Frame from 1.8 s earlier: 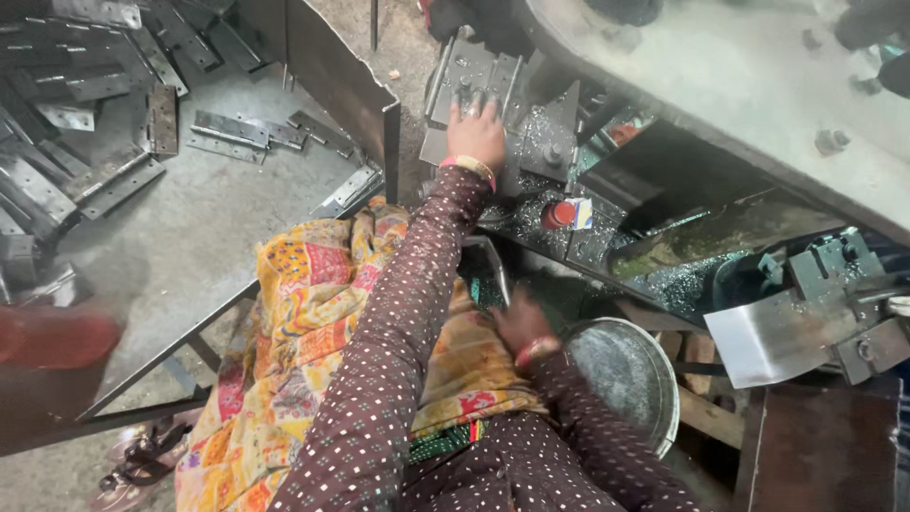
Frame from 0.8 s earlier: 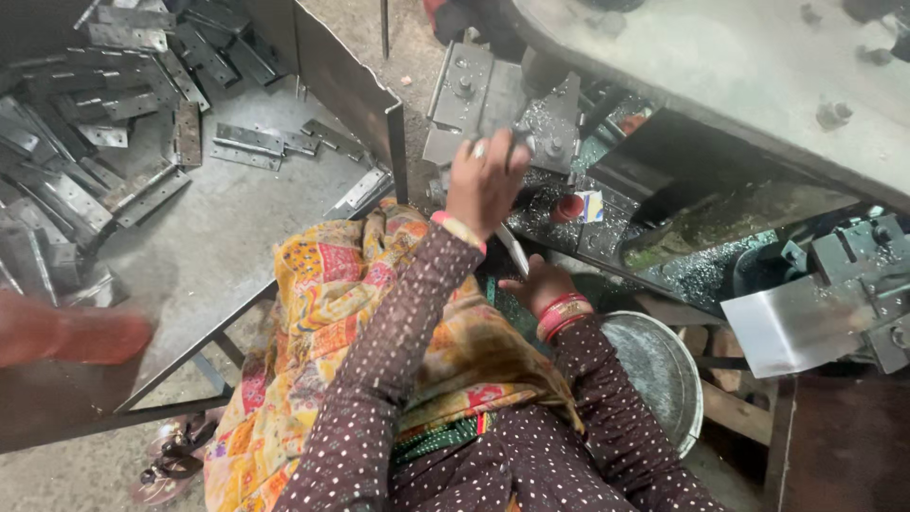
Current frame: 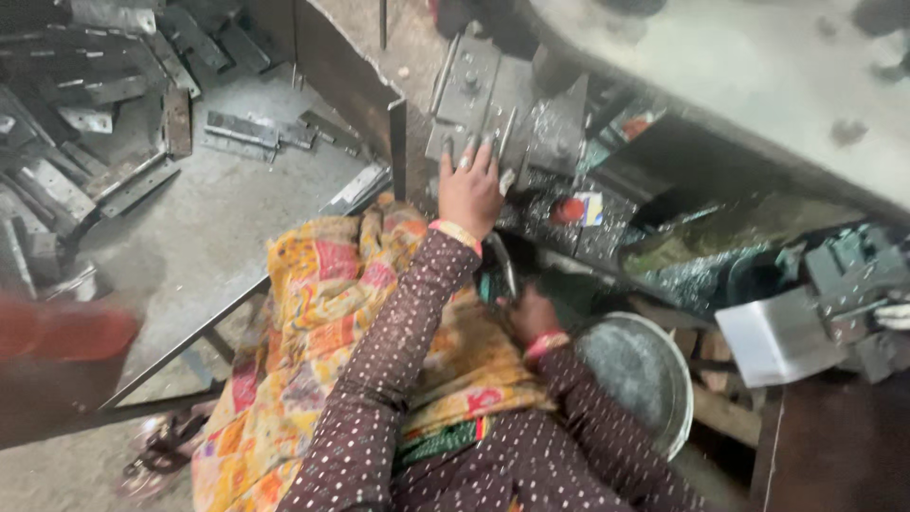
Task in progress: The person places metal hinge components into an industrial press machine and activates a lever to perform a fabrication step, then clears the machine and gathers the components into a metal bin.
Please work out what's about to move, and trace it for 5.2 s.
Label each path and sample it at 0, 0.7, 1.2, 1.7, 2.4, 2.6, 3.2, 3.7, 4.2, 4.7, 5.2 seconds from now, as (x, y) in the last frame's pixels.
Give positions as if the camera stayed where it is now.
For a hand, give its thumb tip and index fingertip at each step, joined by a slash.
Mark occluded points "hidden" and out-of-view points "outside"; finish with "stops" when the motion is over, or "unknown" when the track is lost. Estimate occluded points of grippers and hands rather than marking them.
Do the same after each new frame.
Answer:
metal press lever: (505, 266) (518, 247) (520, 247) (529, 259) (534, 190) stops
metal tongs: hidden hidden hidden hidden hidden hidden (257, 187) (274, 210) (201, 110) (212, 119) (223, 127)
steel hinge: (498, 138) (500, 114) (508, 95) (520, 52) stops
left hand: (500, 171)/(490, 151) (501, 158)/(500, 141) (504, 145)/(503, 130) (482, 195)/(477, 175) (385, 180)/(370, 168) (378, 172)/(367, 159) (301, 213)/(300, 199) (294, 269)/(276, 253) (235, 151)/(211, 130) (239, 123)/(231, 115) (247, 185)/(228, 155)
right hand: (495, 300)/(520, 293) (509, 288)/(538, 272) (509, 289)/(539, 272) (518, 294)/(545, 278) outside outside (282, 224)/(267, 222) (309, 38)/outside (346, 34)/(357, 11) (346, 49)/(357, 27) (346, 49)/(358, 26)

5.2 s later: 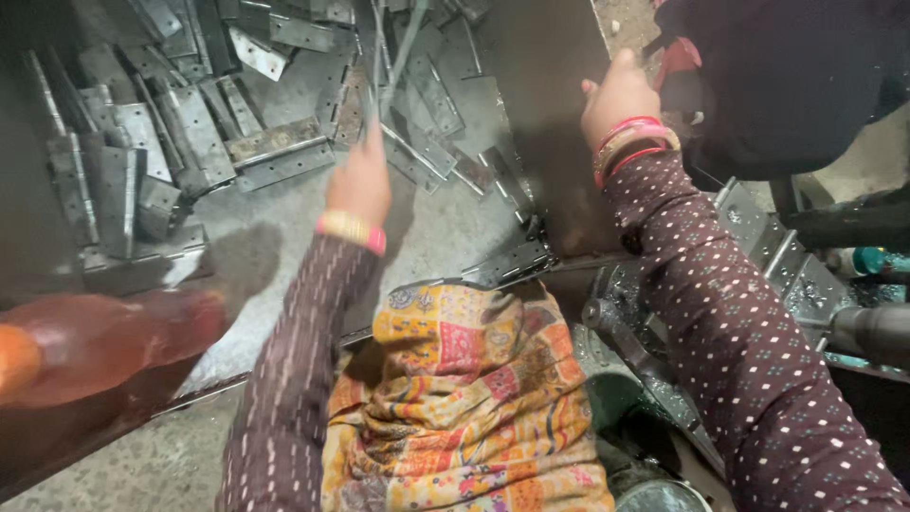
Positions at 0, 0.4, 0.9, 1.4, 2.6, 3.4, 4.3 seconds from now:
metal tongs: (384, 74) (361, 84) (332, 96) hidden hidden (251, 198) (266, 243)
right hand: (586, 85)/(619, 71) (580, 95)/(612, 81) (582, 75)/(617, 56) (586, 68)/(625, 44) (590, 57)/(632, 34) (593, 48)/(642, 21) (599, 45)/(646, 19)

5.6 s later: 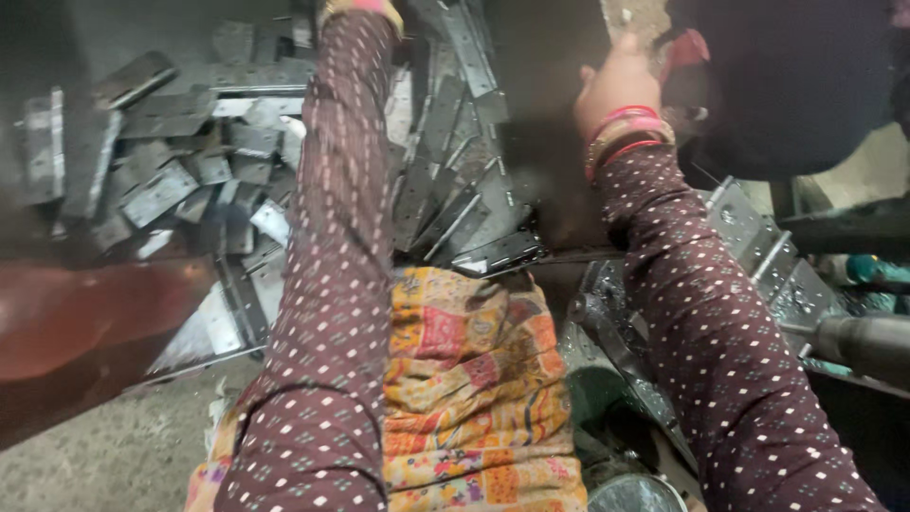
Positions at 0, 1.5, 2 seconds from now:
left hand: (406, 43)/outside (377, 60)/(372, 42) (313, 295)/(308, 243)
right hand: (588, 74)/(633, 38) (578, 87)/(617, 61) (602, 66)/(650, 33)

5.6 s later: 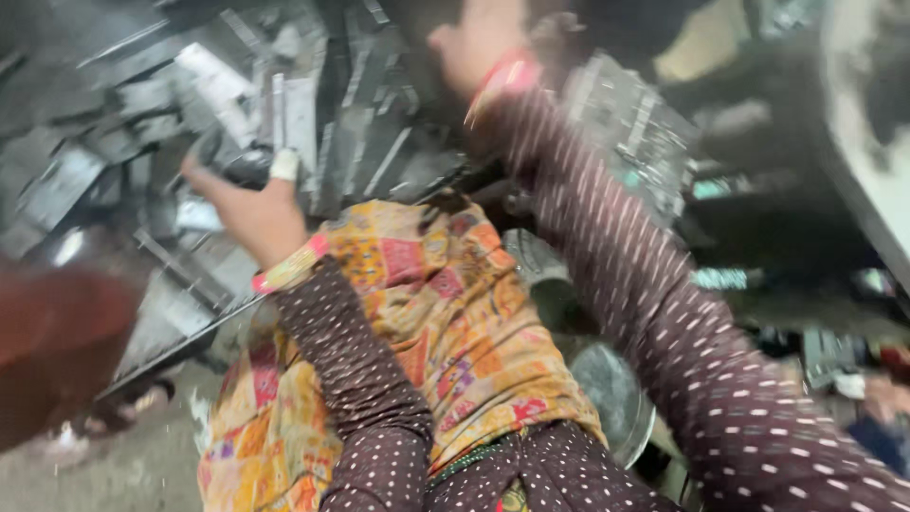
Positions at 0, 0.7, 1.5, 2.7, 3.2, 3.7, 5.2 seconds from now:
metal press lever: hidden (639, 236) (597, 242) (588, 237) (577, 240) (575, 239) (551, 252)
steel hinge: (284, 117) (688, 178) (677, 188) (686, 154) (681, 149) (676, 138) (678, 87)
left hand: (291, 161)/(205, 145) (633, 201)/(652, 171) (629, 219)/(626, 205) (651, 190)/(650, 159) (641, 186)/(648, 152) (638, 176)/(637, 144) (629, 132)/(631, 116)

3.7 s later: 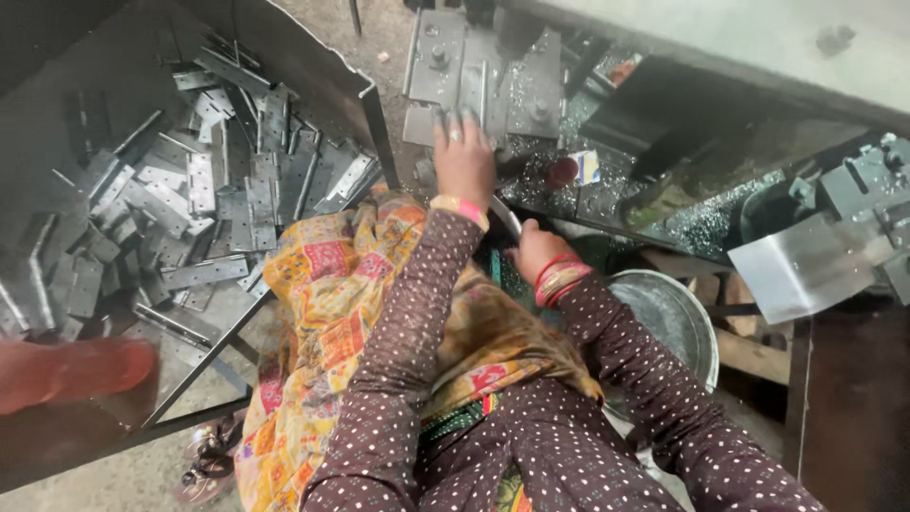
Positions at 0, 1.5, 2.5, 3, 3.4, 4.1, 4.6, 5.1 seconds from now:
metal press lever: (508, 219) (501, 241) (509, 226) (508, 231) (510, 232) (505, 230) (509, 230) (495, 222)
steel hinge: (479, 94) (481, 51) (444, 121) (480, 116) (482, 108) (476, 74) (481, 59) (484, 63)
left hand: (489, 140)/(473, 115) (479, 107)/(479, 93) (480, 140)/(479, 115) (484, 164)/(476, 131) (481, 154)/(474, 127) (482, 125)/(475, 105) (480, 115)/(478, 100) (334, 178)/(317, 168)
right hand: (511, 253)/(534, 238) (503, 278)/(522, 267) (514, 244)/(535, 215) (509, 264)/(530, 246) (512, 266)/(534, 254) (504, 263)/(528, 248) (507, 263)/(533, 247) (512, 250)/(533, 225)

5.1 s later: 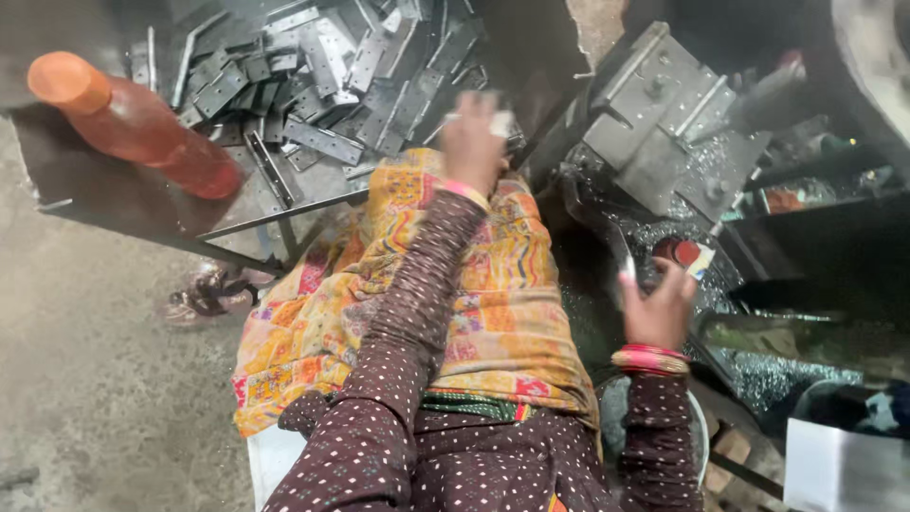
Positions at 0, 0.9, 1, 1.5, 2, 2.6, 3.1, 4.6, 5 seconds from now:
metal press lever: (617, 247) (627, 264) (627, 265) (628, 270) (602, 275) (620, 263) (607, 277) (634, 267) (637, 265)
steel hinge: hidden (456, 66) (539, 89) (662, 171) (669, 160) (673, 138) (678, 141) (659, 216) (634, 153)
left hand: (501, 127)/(493, 110) (432, 94)/(423, 69) (503, 106)/(508, 82) (641, 209)/(642, 183) (638, 198)/(642, 171) (648, 181)/(646, 158) (650, 178)/(648, 157) (632, 232)/(637, 222) (649, 193)/(663, 173)
right hand: (618, 281)/(651, 270) (619, 279)/(646, 267) (619, 279)/(644, 269) (608, 283)/(643, 267) (582, 302)/(611, 300) (599, 291)/(633, 287) (585, 303)/(616, 302) (638, 279)/(690, 265) (641, 278)/(720, 265)

